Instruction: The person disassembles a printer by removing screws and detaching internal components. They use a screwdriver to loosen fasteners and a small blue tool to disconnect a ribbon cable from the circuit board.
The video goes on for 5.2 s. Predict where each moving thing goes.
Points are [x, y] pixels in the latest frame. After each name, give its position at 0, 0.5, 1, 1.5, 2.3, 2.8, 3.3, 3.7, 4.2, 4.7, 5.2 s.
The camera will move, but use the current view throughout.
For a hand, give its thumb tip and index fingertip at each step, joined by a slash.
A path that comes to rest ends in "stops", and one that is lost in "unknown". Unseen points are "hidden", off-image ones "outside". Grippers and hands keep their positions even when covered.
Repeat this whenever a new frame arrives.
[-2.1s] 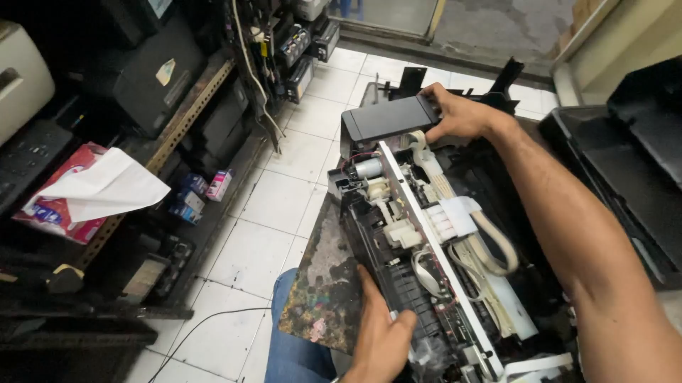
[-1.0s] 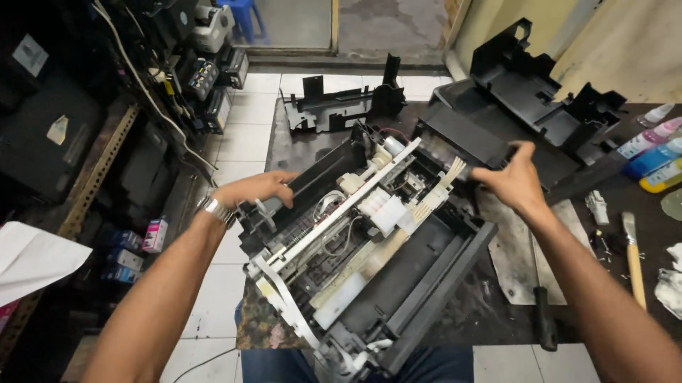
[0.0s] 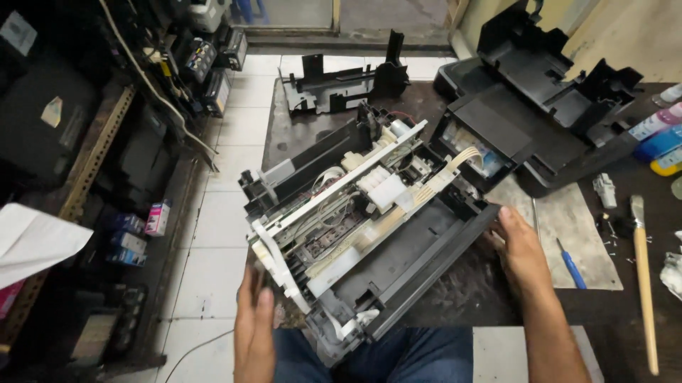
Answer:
open printer chassis: [368, 229] [365, 227] [375, 233] [393, 233] [389, 227] stops
white print head carriage: [384, 187] [384, 187] [384, 187] [384, 187] [415, 208] [413, 207] [369, 215] [360, 216] stops
long black-handled screwdriver: [543, 272] [543, 272] [543, 272] [543, 272] [543, 272] [543, 272] [543, 272] [543, 272] [545, 268] [550, 301] [582, 298]
left hand: [264, 289]/[246, 266] [236, 274]/[248, 258] [235, 272]/[241, 254] [257, 214]/[276, 204] [258, 287]/[243, 252] [259, 290]/[250, 259] [254, 291]/[245, 262] [245, 299]/[236, 270] [394, 272]/[386, 244] [424, 242]/[425, 229] [427, 246]/[425, 233]
right hand: [503, 211]/[489, 212] [484, 207]/[489, 212] [493, 238]/[506, 234] [507, 273]/[522, 270] [400, 224]/[445, 193] [391, 221]/[429, 194] [372, 240]/[386, 202] [479, 242]/[473, 231] [549, 298]/[561, 305] [558, 336]/[565, 347] [582, 364]/[587, 353]

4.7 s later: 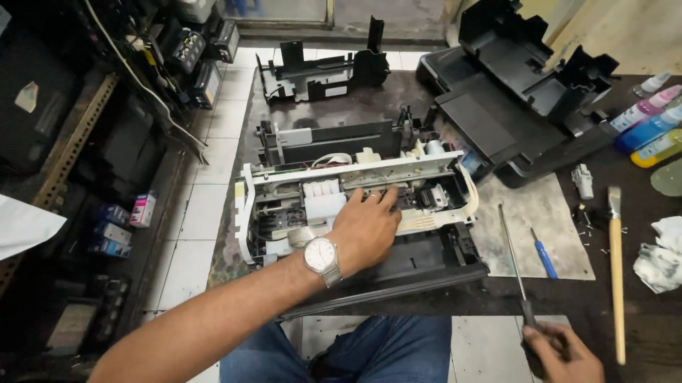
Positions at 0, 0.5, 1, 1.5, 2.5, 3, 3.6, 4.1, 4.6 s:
long black-handled screwdriver: [522, 293] [551, 290] [512, 293] [408, 275] [398, 267] [402, 261] [405, 266] [405, 269] [407, 258]
left hand: [390, 230]/[394, 218] [392, 235]/[393, 222] [397, 234]/[405, 222] [369, 264]/[378, 255] [390, 256]/[371, 248] unknown
right hand: [526, 327]/[533, 338] [546, 354]/[553, 344] [535, 356]/[538, 328] [429, 323]/[425, 287] [415, 302]/[404, 274] [418, 289]/[408, 266] [418, 302]/[410, 269] [418, 301]/[405, 268] [421, 305]/[414, 270]

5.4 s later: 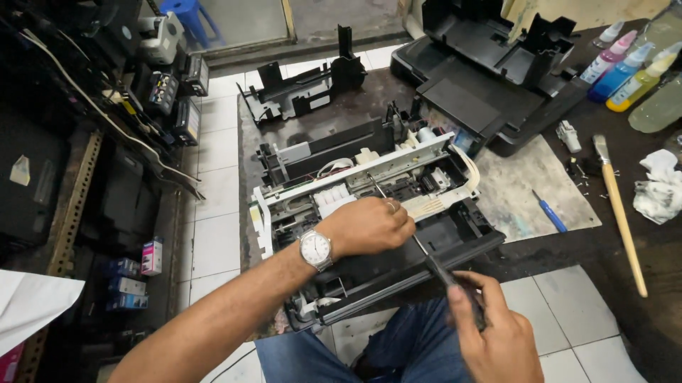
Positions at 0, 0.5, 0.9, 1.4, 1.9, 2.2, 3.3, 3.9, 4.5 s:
long black-handled screwdriver: [428, 255] [428, 253] [431, 247] [428, 250] [431, 249] [435, 245] [437, 248] [578, 258] [533, 236]
left hand: [401, 225]/[395, 230] [404, 223]/[401, 227] [353, 159]/[384, 136] [353, 148]/[373, 154] [350, 151]/[371, 152] [348, 152]/[371, 151] [375, 187]/[366, 183] [374, 189]/[365, 181] [376, 184]/[369, 182]
right hand: [454, 287]/[455, 279] [427, 303]/[449, 277] [450, 296]/[476, 289] [447, 307]/[481, 309] [454, 306]/[478, 315] [463, 303]/[495, 290] [465, 303]/[479, 304] [611, 326]/[646, 345] [556, 277]/[572, 276]

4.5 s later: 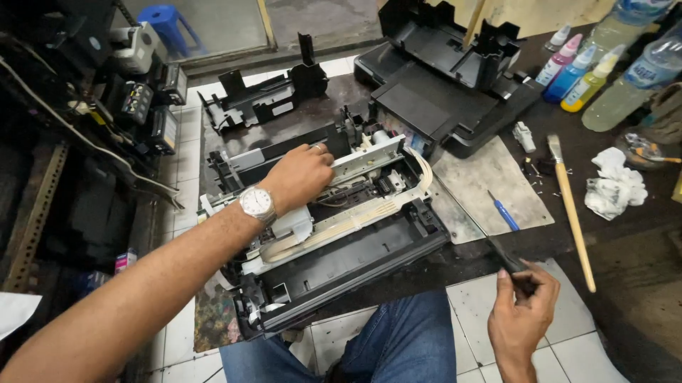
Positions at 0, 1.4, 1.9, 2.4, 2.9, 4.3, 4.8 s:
long black-handled screwdriver: [483, 234] [371, 252] [370, 254] [367, 254] [375, 255] [397, 248] [436, 236]
left hand: [330, 186]/[323, 184] [326, 192]/[334, 178] [326, 188]/[336, 175] [324, 180]/[326, 183] [321, 174]/[327, 179] [323, 185]/[321, 181] [324, 175]/[325, 186]
right hand: [504, 274]/[518, 272] [398, 298]/[414, 289] [393, 298]/[409, 290] [386, 314]/[385, 287] [397, 316]/[393, 305] [433, 298]/[442, 301] [472, 278]/[500, 274]

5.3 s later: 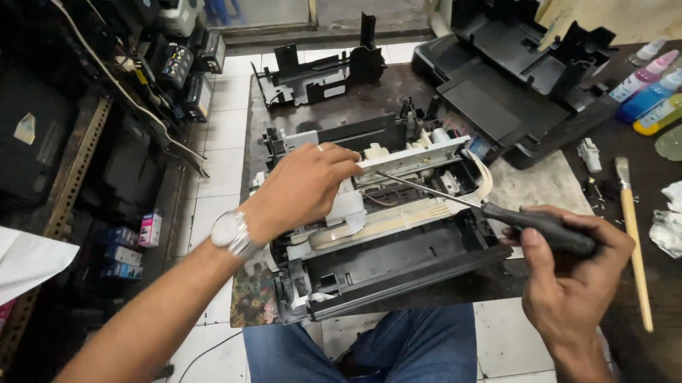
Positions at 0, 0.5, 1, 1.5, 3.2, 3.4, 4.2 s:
long black-handled screwdriver: [482, 209] [475, 195] [586, 214] outside hidden [612, 270] [596, 277]
left hand: [332, 174]/[363, 172] [281, 244]/[308, 232] [391, 200]/[401, 186] [555, 179]/[587, 171] [392, 151]/[390, 156] [392, 154]/[380, 167] [384, 146]/[383, 144]
right hand: [531, 235]/[575, 220] [526, 209]/[565, 198] [670, 240]/outside outside unknown

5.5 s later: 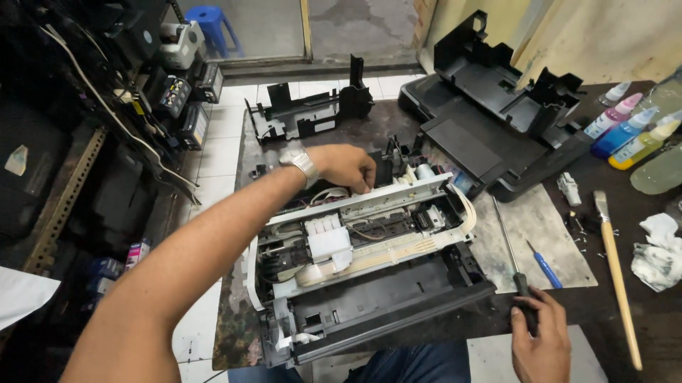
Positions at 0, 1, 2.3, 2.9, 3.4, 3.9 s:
small cream plastic part: hidden hidden [364, 179] [430, 149] [518, 198] [538, 213]
left hand: [368, 190]/[368, 189] [365, 178]/[365, 180] [360, 174]/[357, 174] [364, 159]/[368, 136] unknown
right hand: [517, 311]/[518, 300] [374, 190]/[374, 182] [379, 186]/[377, 183] [418, 175]/[427, 133] [538, 190]/[511, 198] [531, 211]/[540, 209]

